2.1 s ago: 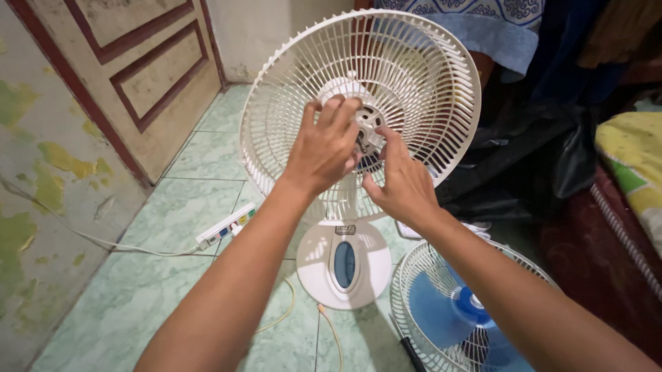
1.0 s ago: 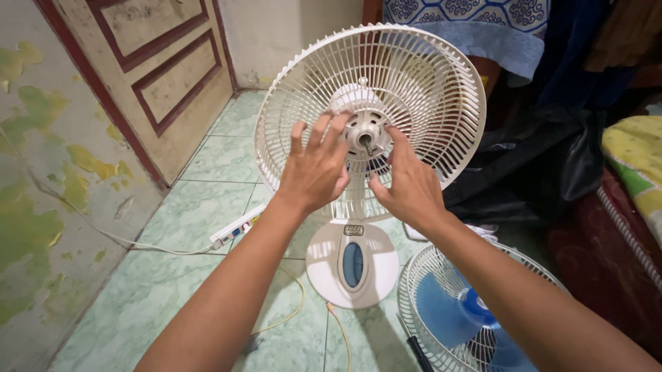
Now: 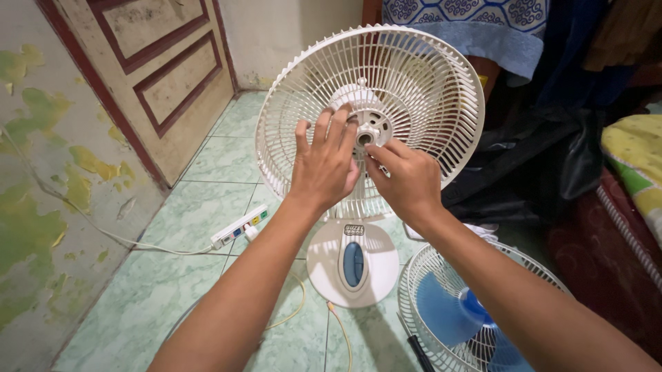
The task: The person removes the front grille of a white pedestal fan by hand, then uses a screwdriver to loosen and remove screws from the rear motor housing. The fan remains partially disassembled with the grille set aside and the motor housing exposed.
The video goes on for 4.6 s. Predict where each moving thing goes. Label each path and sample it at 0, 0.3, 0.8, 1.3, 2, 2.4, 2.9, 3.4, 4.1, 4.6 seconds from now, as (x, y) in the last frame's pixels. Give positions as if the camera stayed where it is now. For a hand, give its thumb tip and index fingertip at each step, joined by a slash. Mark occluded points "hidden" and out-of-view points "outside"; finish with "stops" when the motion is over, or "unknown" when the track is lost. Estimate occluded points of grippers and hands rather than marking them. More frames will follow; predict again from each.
left hand: (349, 162)/(352, 122) (344, 167)/(349, 129) (344, 168)/(352, 122) (345, 168)/(354, 122) (347, 142)/(355, 122) (351, 162)/(350, 130) (358, 158)/(347, 132) (343, 168)/(341, 149) (349, 168)/(344, 146) (354, 160)/(359, 127)
right hand: (368, 159)/(368, 149) (369, 163)/(368, 137) (364, 169)/(385, 126) (369, 171)/(392, 123) (366, 170)/(385, 126) (370, 169)/(389, 125) (365, 178)/(375, 128) (368, 179)/(394, 132) (364, 182)/(390, 133) (365, 173)/(383, 127)

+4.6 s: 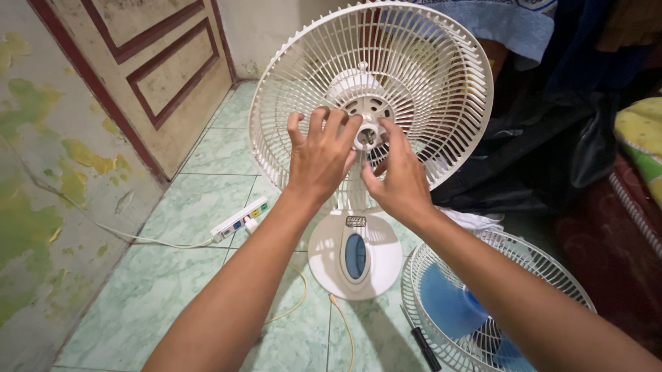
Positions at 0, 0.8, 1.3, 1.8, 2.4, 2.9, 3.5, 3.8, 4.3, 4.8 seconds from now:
white round fan grille: (369, 111) (358, 126) (377, 155) (468, 165) (565, 249) (494, 282) (486, 293) stops
white plastic locking nut: (367, 135) (410, 141) (371, 165) (444, 163) (539, 237) (478, 278) (470, 288) stops
black-handled screwdriver: (421, 340) (421, 340) (421, 340) (421, 340) (421, 340) (421, 340) (421, 340) (421, 340) (421, 340) (400, 331)
white pedestal fan body with motor housing: (356, 194) (356, 194) (356, 194) (356, 194) (356, 194) (356, 194) (356, 194) (356, 194) (356, 194) (342, 198)
left hand: (352, 152)/(357, 118) (261, 145)/(226, 112) (250, 173)/(254, 168) (298, 181)/(308, 197) (435, 239)/(432, 276) (407, 266)/(410, 297) (418, 289)/(402, 287) (357, 344)/(362, 333) (345, 354)/(344, 342) (355, 279)/(336, 258)
right hand: (364, 166)/(382, 118) (401, 165)/(423, 130) (371, 199)/(373, 158) (446, 204)/(461, 146) (545, 268)/(557, 239) (482, 296)/(485, 283) (469, 327)/(480, 306) outside/(456, 343) (451, 356)/(458, 352) (403, 369)/(395, 340)

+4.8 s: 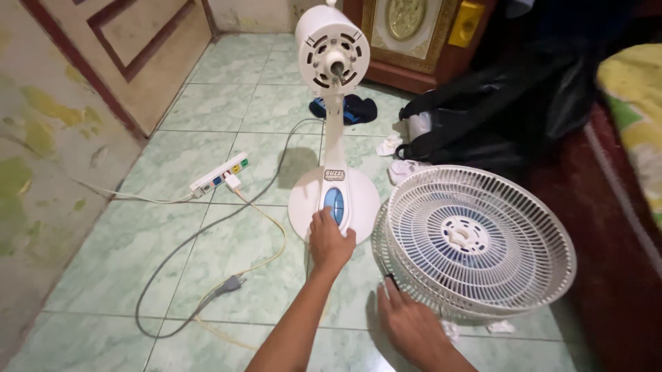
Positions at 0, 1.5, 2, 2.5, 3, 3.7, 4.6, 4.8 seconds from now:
black-handled screwdriver: (391, 280) (393, 241) (406, 189) (388, 183) (374, 212) (427, 198) (424, 206) (422, 208)
white pedestal fan body with motor housing: (334, 145) (330, 176) (332, 187) (324, 199) (311, 265) stops
left hand: (348, 231)/(329, 210) (305, 217)/(275, 179) (342, 151)/(329, 130) (332, 199)/(327, 195) (309, 150)/(327, 141) (357, 222)/(377, 201) (356, 222)/(359, 200) (371, 231)/(374, 210)
right hand: (392, 315)/(386, 288) (389, 256)/(391, 241) (410, 202)/(401, 188) (377, 191)/(380, 174) (370, 237)/(388, 189) (436, 223)/(434, 185) (431, 232)/(431, 189) (420, 236)/(413, 194)

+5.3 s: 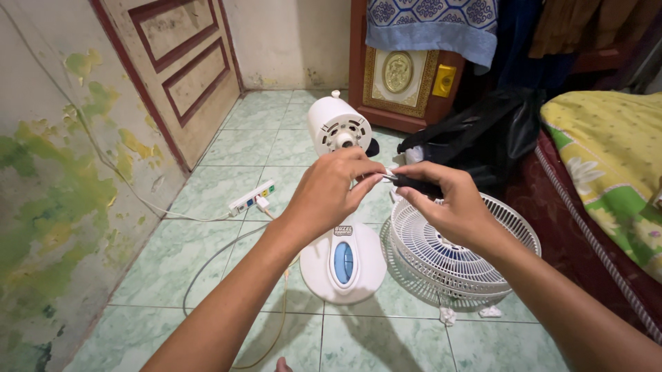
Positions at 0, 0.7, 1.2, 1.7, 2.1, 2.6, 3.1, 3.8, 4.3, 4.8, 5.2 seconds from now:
black-handled screwdriver: (403, 182) (389, 158) (369, 147) (368, 145) (361, 147) (361, 142) stops
left hand: (381, 181)/(382, 174) (343, 150)/(341, 91) (343, 150)/(347, 107) (344, 142)/(351, 106) (341, 138)/(348, 106) (346, 138)/(350, 107) (346, 140)/(350, 108) (349, 145)/(349, 109) (351, 148)/(348, 108) (340, 139)/(347, 105) (346, 143)/(347, 107)
right hand: (398, 194)/(394, 172) (388, 167)/(391, 151) (367, 153)/(373, 141) (367, 151)/(372, 142) (357, 154)/(363, 145) (357, 146)/(371, 159) (357, 150)/(375, 157) (356, 154)/(374, 158) (361, 157)/(374, 153) (359, 156)/(374, 157) (363, 147)/(370, 140)

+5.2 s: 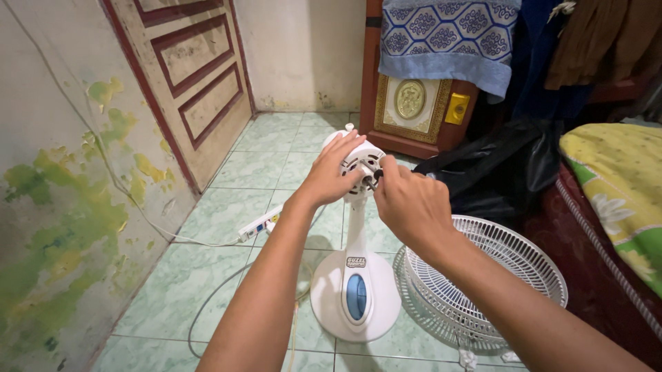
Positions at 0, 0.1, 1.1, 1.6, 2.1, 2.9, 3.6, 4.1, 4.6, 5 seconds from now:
black-handled screwdriver: (378, 174) (377, 174) (380, 177) (384, 176) (385, 179) (403, 185) (397, 181) stops
left hand: (361, 174)/(363, 138) (364, 172)/(364, 138) (370, 176)/(361, 136) (370, 177)/(362, 138) (369, 175)/(362, 136) (389, 196)/(401, 173) (392, 192)/(392, 171) stops
right hand: (381, 181)/(388, 174) (379, 182)/(384, 168) (380, 180)/(397, 187) (385, 187)/(396, 176) (381, 183)/(395, 166) (394, 193)/(416, 173) (403, 196)/(419, 208) (403, 190)/(415, 203) (401, 200)/(418, 199) (404, 192)/(417, 200)

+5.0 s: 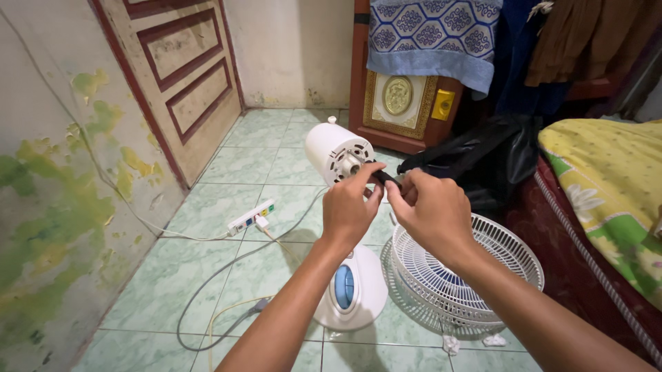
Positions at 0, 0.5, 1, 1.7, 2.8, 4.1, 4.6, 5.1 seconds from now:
left hand: (381, 185)/(382, 165) (382, 181)/(381, 165) (382, 184)/(383, 167) (381, 182)/(379, 166) (383, 187)/(385, 169) (393, 188)/(388, 168) (379, 186)/(356, 147) (374, 183)/(340, 135)

